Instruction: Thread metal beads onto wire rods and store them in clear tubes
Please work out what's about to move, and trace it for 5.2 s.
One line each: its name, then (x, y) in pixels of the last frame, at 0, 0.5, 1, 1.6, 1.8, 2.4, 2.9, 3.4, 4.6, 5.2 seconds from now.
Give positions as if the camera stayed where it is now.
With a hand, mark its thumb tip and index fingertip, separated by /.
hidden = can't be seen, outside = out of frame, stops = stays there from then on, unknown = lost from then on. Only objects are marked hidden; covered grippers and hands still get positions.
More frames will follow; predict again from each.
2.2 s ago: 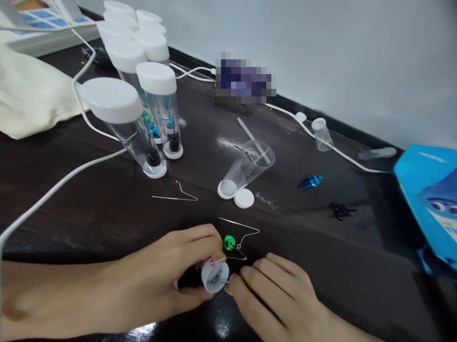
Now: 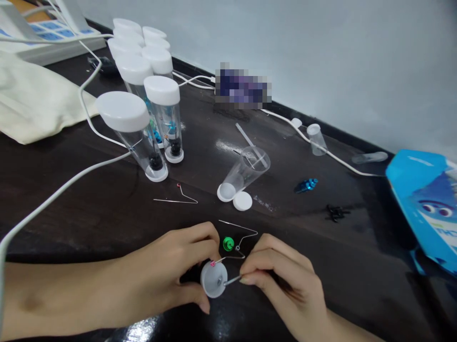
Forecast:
green metal bead with pink-tipped wire rod: (228, 244) (228, 244) (222, 245) (223, 248) (222, 251) (222, 253) (221, 256) (218, 260) (213, 246) (212, 248)
small silver hex key: (233, 280) (270, 276) (267, 264) (240, 258) (240, 258) (237, 259) (236, 263) (233, 269) (236, 257) (235, 256)
left hand: (216, 307)/(220, 280) (218, 238)/(238, 236) (228, 260)/(227, 250) (229, 264)/(234, 249) (229, 268)/(229, 253) (231, 273)/(227, 261) (225, 267)/(234, 259) (223, 269)/(239, 272) (227, 253)/(229, 257) (226, 256)/(233, 263)
right hand: (248, 267)/(243, 279) (277, 260)/(270, 271) (274, 259)/(271, 268) (254, 267)/(248, 271) (253, 266)/(247, 272) (247, 268)/(243, 273) (244, 268)/(242, 281) (240, 273)/(239, 289) (250, 268)/(241, 268) (248, 262)/(234, 265)

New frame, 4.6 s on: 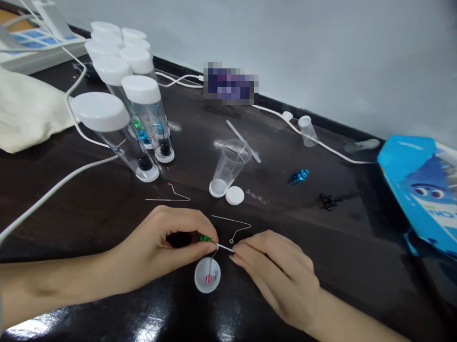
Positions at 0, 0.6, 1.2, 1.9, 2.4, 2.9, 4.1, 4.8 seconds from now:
green metal bead with pink-tipped wire rod: (205, 239) (203, 242) (203, 230) (204, 230) (203, 235) (204, 232) (204, 236) (203, 243)
small silver hex key: (227, 249) (226, 248) (230, 239) (226, 240) (226, 242) (223, 241) (224, 245) (224, 250)
left hand: (217, 245)/(220, 249) (216, 247)/(223, 255) (213, 236)/(216, 240) (214, 236)/(215, 242) (214, 240)/(216, 245) (215, 237)/(215, 243) (216, 242)/(217, 248) (214, 251)/(224, 252)
right hand: (241, 258)/(232, 259) (239, 253)/(225, 257) (232, 259)/(227, 240) (239, 251)/(229, 242) (242, 252)/(230, 246) (241, 255)/(226, 240) (243, 259)/(225, 243) (244, 259)/(225, 249)

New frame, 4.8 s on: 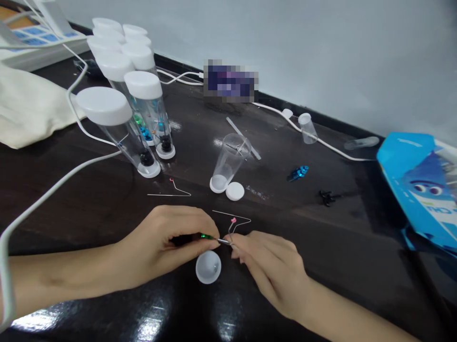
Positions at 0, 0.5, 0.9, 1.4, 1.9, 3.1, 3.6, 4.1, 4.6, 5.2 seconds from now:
green metal bead with pink-tipped wire rod: (204, 236) (206, 230) (206, 228) (207, 230) (209, 232) (211, 222) (211, 218) (207, 223) (207, 243) (209, 244)
small silver hex key: (225, 242) (225, 238) (226, 236) (228, 236) (228, 240) (237, 215) (241, 223) (245, 232) (245, 129) (386, 151)
left hand: (215, 244)/(225, 245) (217, 236)/(218, 241) (218, 234)/(218, 240) (217, 234)/(218, 239) (219, 239)/(218, 244) (217, 230)/(221, 223) (217, 216)/(225, 222) (217, 234)/(224, 231) (218, 263)/(222, 252) (218, 259)/(222, 254)
right hand: (244, 251)/(226, 241) (243, 248)/(226, 238) (238, 245)/(228, 237) (238, 241)/(226, 233) (245, 248)/(225, 237) (252, 219)/(245, 221) (254, 213)/(253, 227) (262, 224)/(250, 226) (275, 117)/(249, 111) (397, 164)/(381, 167)

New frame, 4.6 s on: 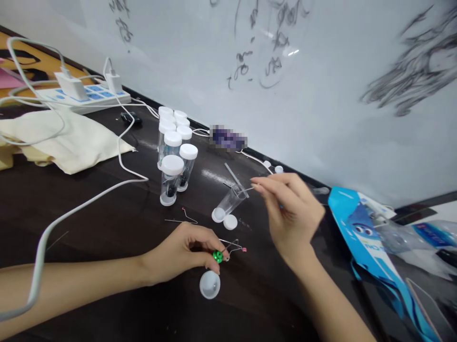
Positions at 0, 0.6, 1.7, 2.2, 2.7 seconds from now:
green metal bead with pink-tipped wire rod: (218, 256) (219, 258) (216, 248) (216, 238) (217, 238)
small silver hex key: (248, 189) (317, 203) hidden hidden hidden
left hand: (225, 270)/(228, 262) (224, 269)/(228, 264) (224, 267)/(227, 250) (224, 252)/(225, 238) (223, 255)/(223, 239)
right hand: (261, 186)/(250, 183) (322, 211)/(318, 212) (279, 234)/(279, 239) (246, 245)/(231, 234) unknown

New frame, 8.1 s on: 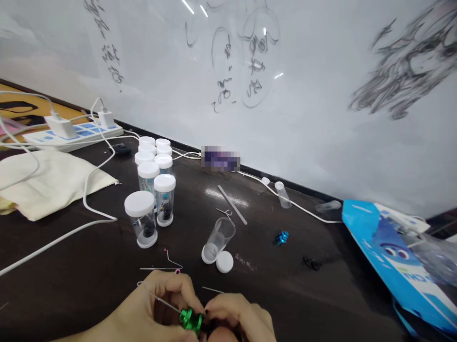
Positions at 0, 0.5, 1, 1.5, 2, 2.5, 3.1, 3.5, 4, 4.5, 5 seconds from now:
green metal bead with pink-tipped wire rod: (191, 320) (192, 311) (190, 305) (190, 307) (191, 308) (191, 317) (193, 315) (191, 301) stops
black metal knob: hidden (211, 312) (206, 311) (206, 316) (207, 317) (208, 326) (208, 331) (207, 315) (204, 313) (204, 314) (210, 308)
left hand: outside/(197, 318) (199, 335)/(199, 313) (198, 329)/(195, 306) (200, 330)/(197, 307) (199, 330)/(196, 309) outside/(197, 316) (204, 334)/(197, 315) (202, 316)/(198, 304) (201, 316)/(195, 305) (200, 316)/(195, 305) (201, 319)/(197, 301)

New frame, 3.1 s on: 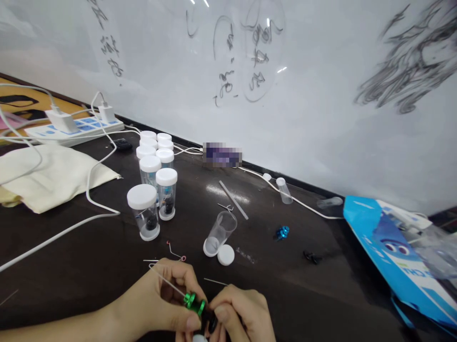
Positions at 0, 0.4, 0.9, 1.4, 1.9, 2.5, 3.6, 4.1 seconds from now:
green metal bead with pink-tipped wire rod: (195, 304) (193, 291) (192, 289) (193, 289) (193, 288) (193, 286) (193, 291) (195, 295)
black metal knob: (210, 319) (209, 304) (206, 302) (206, 303) (211, 298) (211, 295) (208, 301) (215, 304)
left hand: (206, 322)/(199, 304) (204, 305)/(200, 294) (203, 305)/(197, 295) (203, 305)/(198, 295) (203, 308)/(199, 292) (201, 305)/(198, 291) (204, 310)/(197, 296) (205, 315)/(199, 297)
right hand: (218, 304)/(204, 322) (205, 320)/(211, 300) (210, 308)/(207, 303) (212, 308)/(209, 308) (217, 305)/(211, 299) (216, 303)/(210, 292) (212, 310)/(207, 297) (224, 303)/(214, 291)

